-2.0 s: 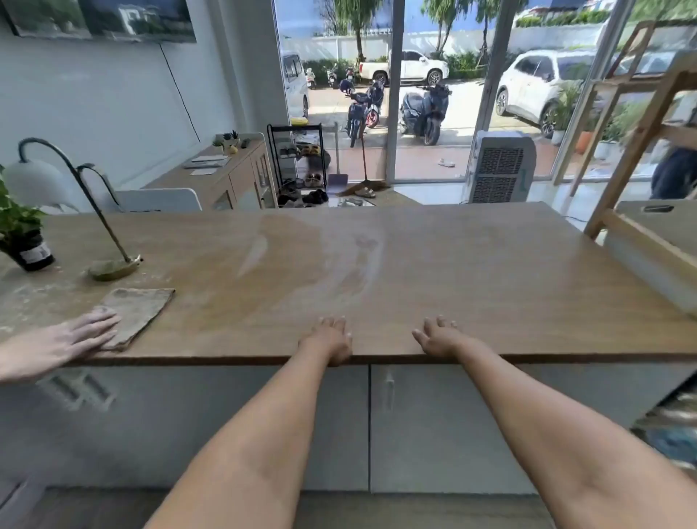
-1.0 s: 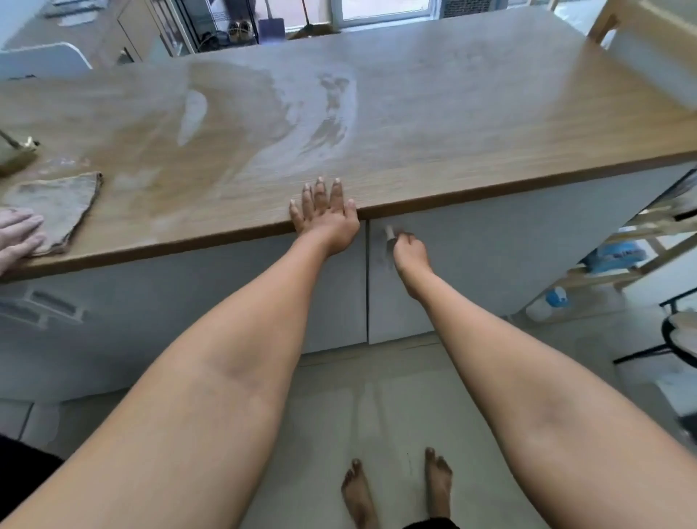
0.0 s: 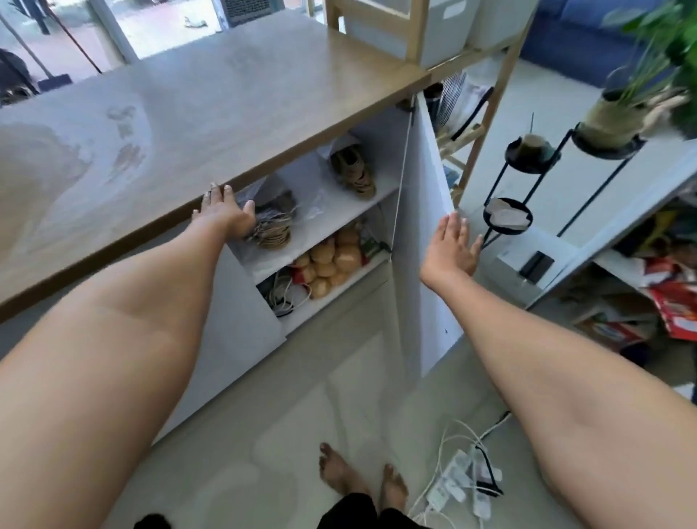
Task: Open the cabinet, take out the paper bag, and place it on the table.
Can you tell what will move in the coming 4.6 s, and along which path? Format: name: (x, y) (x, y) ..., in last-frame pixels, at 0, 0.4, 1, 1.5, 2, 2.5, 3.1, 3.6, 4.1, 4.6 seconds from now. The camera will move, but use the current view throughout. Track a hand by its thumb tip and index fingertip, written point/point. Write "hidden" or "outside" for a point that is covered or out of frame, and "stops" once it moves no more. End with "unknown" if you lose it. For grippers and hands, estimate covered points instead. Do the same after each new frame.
white cabinet door: (427, 245) (490, 244) (446, 222) stops
narrow plastic pack of small brown paper bags: (348, 164) (348, 164) (348, 164) (348, 164) (348, 164) (348, 164) (348, 162) (372, 188) (395, 204) (420, 178)
left hand: (251, 202)/(224, 185) (267, 205)/(241, 184) (314, 199)/(298, 188) (327, 176)/(307, 170) (365, 164)/(343, 170) (338, 155)/(328, 171) (335, 156)/(333, 172) (360, 186)/(363, 192) (383, 201)/(388, 210) (413, 167)/(405, 192)
right hand: (441, 258)/(453, 212) (493, 257)/(517, 218) (395, 208)/(400, 182) (398, 177)/(402, 161) (422, 156)/(419, 149) (390, 147)/(391, 159) (358, 135)/(353, 158) (382, 172)/(382, 189) (411, 192)/(400, 203) (442, 163)/(428, 182)

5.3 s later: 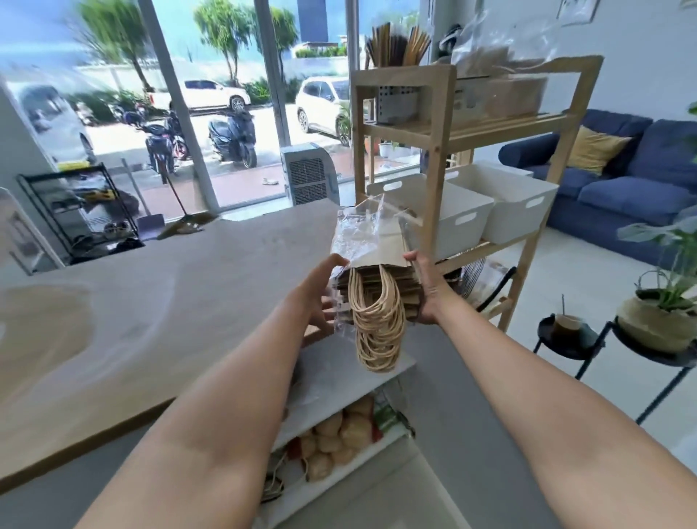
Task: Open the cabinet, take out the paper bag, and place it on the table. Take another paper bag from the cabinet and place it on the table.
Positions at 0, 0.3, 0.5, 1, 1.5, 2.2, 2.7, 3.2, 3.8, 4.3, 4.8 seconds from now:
narrow plastic pack of small brown paper bags: (376, 273) (334, 243) (321, 223) (309, 216) stops
wide plastic pack of large brown paper bags: (298, 376) (298, 376) (298, 376) (298, 376) (298, 376) (298, 376) (298, 376) (298, 376) (266, 385) (281, 406) (305, 457)
left hand: (353, 263)/(343, 290) (318, 233)/(311, 258) (305, 214)/(306, 230) (296, 205)/(300, 214) (291, 204)/(286, 230) (252, 309)/(260, 327) (253, 415)/(249, 429) (236, 392)/(217, 392) (229, 385)/(224, 393) (241, 403)/(251, 430) (272, 453)/(280, 476)
right hand: (397, 255)/(386, 269) (352, 227)/(343, 243) (336, 205)/(331, 217) (320, 197)/(320, 208) (325, 189)/(332, 202) (329, 278)/(328, 290) (326, 373)/(330, 376) (294, 361)/(299, 358) (280, 363)/(290, 370) (306, 392)/(311, 394) (321, 430)/(328, 441)

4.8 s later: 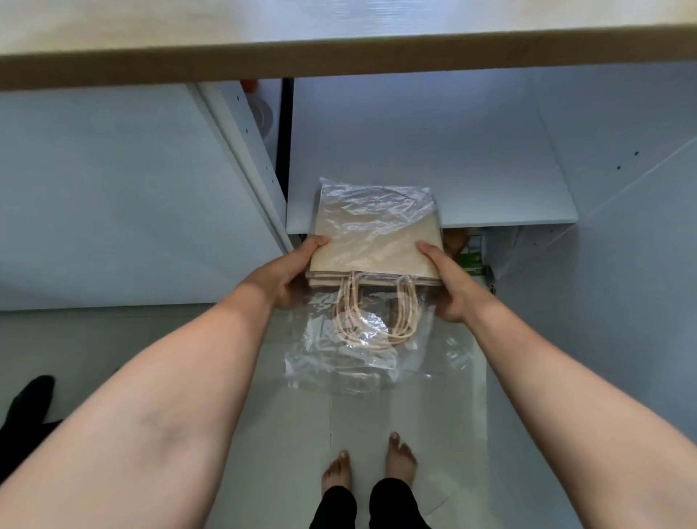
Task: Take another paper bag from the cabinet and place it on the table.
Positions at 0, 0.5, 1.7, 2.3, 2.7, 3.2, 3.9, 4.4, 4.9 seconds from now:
wide plastic pack of large brown paper bags: (376, 262) (392, 318) outside outside outside outside outside outside outside
left hand: (335, 235)/(336, 264) (355, 278)/(352, 306) unknown
right hand: (408, 240)/(407, 258) (449, 299)/(446, 315) outside unknown

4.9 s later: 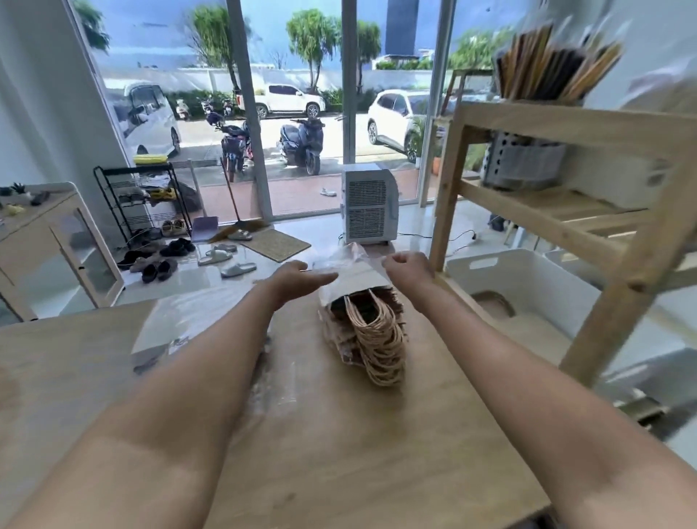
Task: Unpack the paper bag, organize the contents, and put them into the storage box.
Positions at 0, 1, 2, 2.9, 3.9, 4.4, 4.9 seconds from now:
narrow plastic pack of small brown paper bags: (362, 305) (363, 307) (350, 297) (370, 347) (423, 452) stops
stack of small brown paper bags: hidden hidden (366, 300) (432, 336) (406, 436) (406, 445) (411, 451)
left hand: (337, 271)/(310, 272) (344, 284)/(337, 295) (339, 294)/(334, 297) (379, 291)/(336, 311) (373, 471)/(351, 403) (365, 445)/(357, 376) (396, 461)/(389, 396)
right hand: (383, 261)/(378, 269) (390, 276)/(398, 288) (343, 288)/(363, 301) (475, 352)/(493, 360) (449, 466)/(465, 347) (440, 473)/(454, 364) (458, 462)/(447, 396)

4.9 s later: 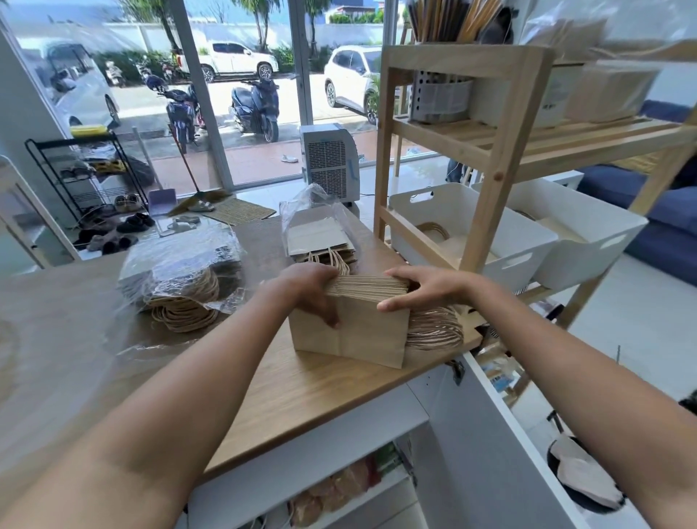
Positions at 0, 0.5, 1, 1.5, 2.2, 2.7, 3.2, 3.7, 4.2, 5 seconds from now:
stack of small brown paper bags: (352, 316) (353, 322) (355, 323) (354, 322) (356, 324) (337, 279) (323, 292) (321, 296) (382, 311) (660, 339)
left hand: (342, 324)/(336, 286) (342, 324)/(342, 281) (340, 328)/(340, 285) (339, 329)/(337, 291) (339, 327)/(338, 290) (326, 301)/(318, 275) (332, 324)/(319, 305) (302, 303)/(290, 274) (364, 300)/(355, 273) (639, 284)/(634, 304)
right hand: (379, 308)/(378, 279) (393, 295)/(394, 297) (392, 284)/(393, 295) (395, 311)/(398, 302) (397, 288)/(398, 297) (401, 306)/(409, 260) (358, 284)/(344, 247) (354, 284)/(346, 254) (422, 294)/(414, 268) outside

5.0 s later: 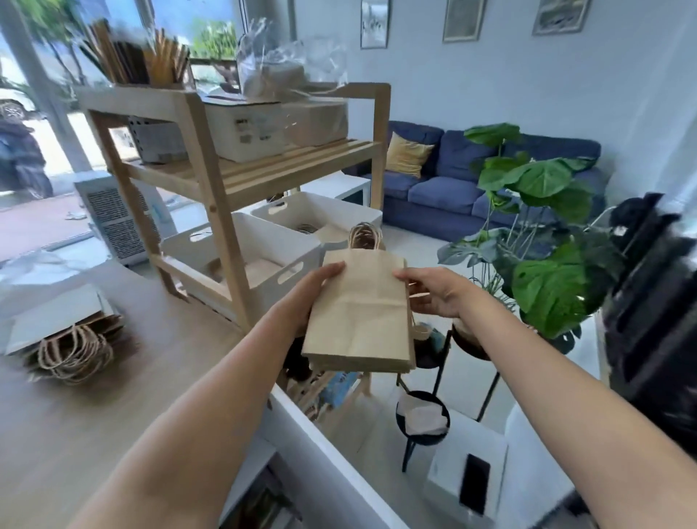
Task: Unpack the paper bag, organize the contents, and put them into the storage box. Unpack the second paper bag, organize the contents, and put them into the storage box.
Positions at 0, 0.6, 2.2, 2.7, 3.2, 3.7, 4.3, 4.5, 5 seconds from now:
stack of small brown paper bags: (362, 309) (343, 255) (339, 229) (338, 226) (337, 223) (329, 224) (329, 224) hidden hidden
left hand: (347, 270)/(352, 286) (341, 229)/(339, 242) (333, 207)/(313, 237) unknown
right hand: (392, 275)/(398, 284) (364, 225)/(368, 238) (385, 210)/(378, 216) (380, 211)/(377, 216) (377, 214)/(370, 219) (354, 266)/(351, 268) (99, 363)/(100, 374) outside outside

